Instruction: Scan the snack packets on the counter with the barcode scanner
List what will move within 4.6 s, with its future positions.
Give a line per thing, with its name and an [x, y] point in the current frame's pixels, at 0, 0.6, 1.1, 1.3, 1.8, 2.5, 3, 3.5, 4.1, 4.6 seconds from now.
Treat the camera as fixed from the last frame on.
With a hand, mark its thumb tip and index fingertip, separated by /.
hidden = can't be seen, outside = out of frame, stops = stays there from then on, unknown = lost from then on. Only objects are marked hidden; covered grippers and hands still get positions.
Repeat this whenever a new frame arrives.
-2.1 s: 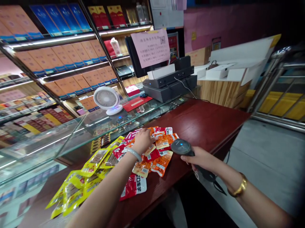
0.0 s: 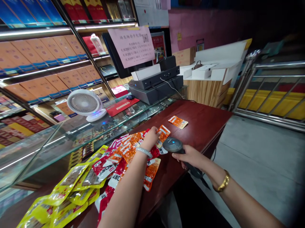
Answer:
orange snack packet: [163, 134] [173, 128] [173, 128] [173, 128] [173, 128] [173, 128] [173, 128] [173, 128] hidden hidden
small red and white snack packet: hidden [155, 136] [157, 136] [158, 133] [167, 131] [175, 135] stops
small red and white snack packet: [157, 151] [157, 151] [157, 151] [157, 151] [157, 151] [159, 153] [160, 132] [163, 130] [172, 127] [172, 127]
left hand: [160, 132]/[158, 132] [156, 128]/[154, 125] [154, 135]/[149, 129] [154, 130]/[152, 125] [164, 136]/[163, 124] [160, 148]/[159, 144] [160, 130]/[156, 130] [162, 127]/[158, 126] [156, 142]/[158, 137] [154, 150]/[153, 146]
right hand: [172, 155]/[176, 156] [172, 149]/[177, 153] [172, 149]/[176, 153] [173, 148]/[177, 153] [172, 147]/[177, 150] [174, 148]/[179, 153] [172, 152]/[177, 155] [173, 151]/[176, 153] [173, 154]/[178, 156] [173, 154]/[177, 155]

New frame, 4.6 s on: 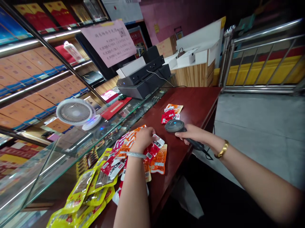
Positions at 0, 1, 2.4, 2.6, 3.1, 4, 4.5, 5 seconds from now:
black handheld barcode scanner: [180, 130] [178, 133] [178, 135] [179, 135] [179, 132] [180, 135] [172, 158] [171, 168]
small red and white snack packet: [154, 147] [155, 125] [162, 122] stops
orange snack packet: [159, 159] [159, 159] [165, 137] [162, 133] [168, 116] [176, 118] stops
left hand: [156, 138]/[154, 135] [149, 125]/[144, 126] [158, 128]/[160, 128] [154, 127]/[155, 127] [157, 119]/[158, 117] [148, 171]/[138, 168] [144, 170]/[143, 174] [134, 169]/[136, 172]
right hand: [174, 134]/[179, 136] [172, 137]/[176, 138] [173, 140]/[175, 140] [173, 140]/[176, 141] [173, 137]/[175, 137] [176, 143]/[180, 143] [170, 172]/[172, 166] [171, 185]/[174, 178]

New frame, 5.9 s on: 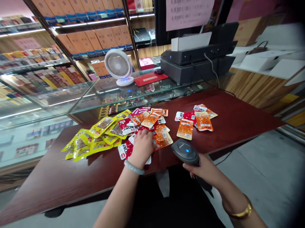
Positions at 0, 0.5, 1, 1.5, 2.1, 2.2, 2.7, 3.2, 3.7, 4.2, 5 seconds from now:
black handheld barcode scanner: [189, 156] [187, 150] [192, 150] [185, 150] [182, 148] [183, 147] [186, 147] [185, 147] [184, 144] stops
orange snack packet: [163, 137] [164, 135] [182, 119] [182, 119] [182, 119] [182, 119] [182, 119] [182, 119] [182, 119] hidden hidden
orange snack packet: [151, 120] [151, 120] [151, 120] [149, 118] [164, 122] [166, 123] [183, 107] stops
orange snack packet: hidden hidden hidden hidden hidden hidden [158, 119] [160, 118] [168, 121] [180, 112] [182, 116]
left hand: [157, 143]/[153, 138] [160, 145]/[156, 137] [167, 129]/[166, 122] [149, 124]/[143, 121] [157, 123]/[156, 122] [162, 122]/[160, 121] [159, 116]/[154, 113] [160, 122]/[154, 118] [162, 118]/[159, 121] [171, 113]/[170, 114] [161, 118]/[157, 118]
right hand: [182, 165]/[184, 162] [179, 157]/[185, 161] [183, 156]/[190, 160] [176, 157]/[182, 159] [173, 154]/[180, 158] [174, 154]/[181, 158] [178, 152]/[183, 155] [177, 153]/[180, 152] [177, 149]/[181, 150] [177, 145]/[181, 147] [176, 148]/[179, 148]

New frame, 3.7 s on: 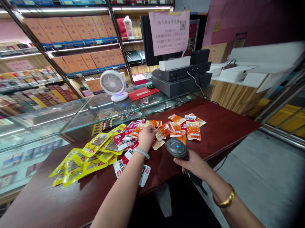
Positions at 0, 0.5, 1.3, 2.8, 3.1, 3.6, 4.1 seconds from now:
black handheld barcode scanner: [180, 153] [179, 150] [179, 151] [176, 150] [176, 149] [178, 148] [178, 146]
orange snack packet: [163, 132] [172, 123] [174, 127] [174, 127] [174, 127] [174, 127] hidden
small red and white snack packet: hidden [162, 135] [161, 130] [179, 125] stops
orange snack packet: [158, 144] [158, 144] [158, 144] [158, 144] [159, 134] [161, 136] [162, 132]
left hand: [157, 130]/[155, 132] [164, 124]/[164, 125] [156, 129]/[153, 129] [155, 141]/[156, 133] [155, 134]/[155, 130] [155, 134]/[158, 133] [157, 130]/[155, 130]
right hand: [173, 159]/[177, 159] [173, 155]/[177, 157] [172, 158]/[175, 158] [170, 154]/[174, 158] [170, 154]/[175, 159] [171, 152]/[176, 158] [170, 149]/[173, 153]

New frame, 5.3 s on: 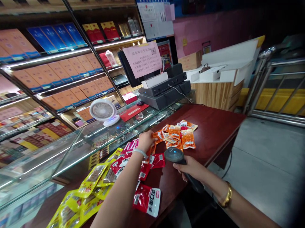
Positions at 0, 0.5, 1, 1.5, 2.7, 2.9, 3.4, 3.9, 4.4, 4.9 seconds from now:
black handheld barcode scanner: [178, 160] [180, 160] [180, 159] [180, 160] [184, 155] [188, 155] [185, 162] [176, 159] [173, 158] [179, 159]
orange snack packet: [158, 136] [163, 137] [170, 129] [183, 127] hidden hidden hidden hidden hidden hidden
orange snack packet: hidden hidden hidden [153, 149] [164, 143] [174, 130] [181, 127] stops
small red and white snack packet: [157, 161] [157, 161] [157, 161] [157, 161] [157, 161] [157, 161] [157, 161] [156, 152] [153, 155] [162, 140]
left hand: [156, 139]/[153, 135] [159, 138]/[158, 142] [169, 128]/[169, 129] [151, 152]/[145, 149] [162, 145]/[157, 143] [172, 134]/[168, 133] [160, 167]/[157, 155] [158, 156]/[153, 148] [151, 155]/[153, 146] [161, 138]/[159, 138]
right hand: [172, 164]/[177, 166] [174, 165]/[178, 169] [174, 164]/[179, 167] [174, 166]/[178, 168] [177, 159]/[180, 161] [181, 159]/[184, 162] [179, 167]/[183, 170] [169, 166]/[174, 168] [166, 164]/[172, 166] [172, 166]/[177, 167]

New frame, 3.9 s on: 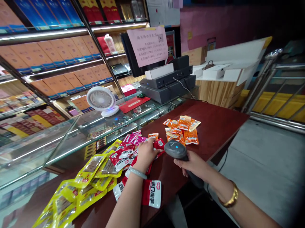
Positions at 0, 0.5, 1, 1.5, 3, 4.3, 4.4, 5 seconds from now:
black handheld barcode scanner: [180, 154] [177, 152] [184, 154] [189, 156] [178, 156] [197, 147] [197, 149] [182, 156]
small red and white snack packet: [160, 146] [155, 148] [165, 134] [183, 131] stops
orange snack packet: [153, 137] [153, 137] [154, 139] [154, 141] [151, 135] [183, 122] stops
left hand: [160, 149]/[154, 142] [152, 148]/[154, 140] [164, 132]/[162, 132] [157, 131]/[153, 130] [148, 136]/[145, 137] [178, 124]/[176, 122] [174, 124]/[172, 123] [155, 148]/[146, 145]
right hand: [173, 161]/[177, 162] [171, 158]/[175, 161] [177, 160]/[180, 161] [182, 162]/[187, 164] [171, 162]/[178, 165] [190, 148]/[192, 154] [190, 150]/[193, 156] [176, 161]/[181, 164]

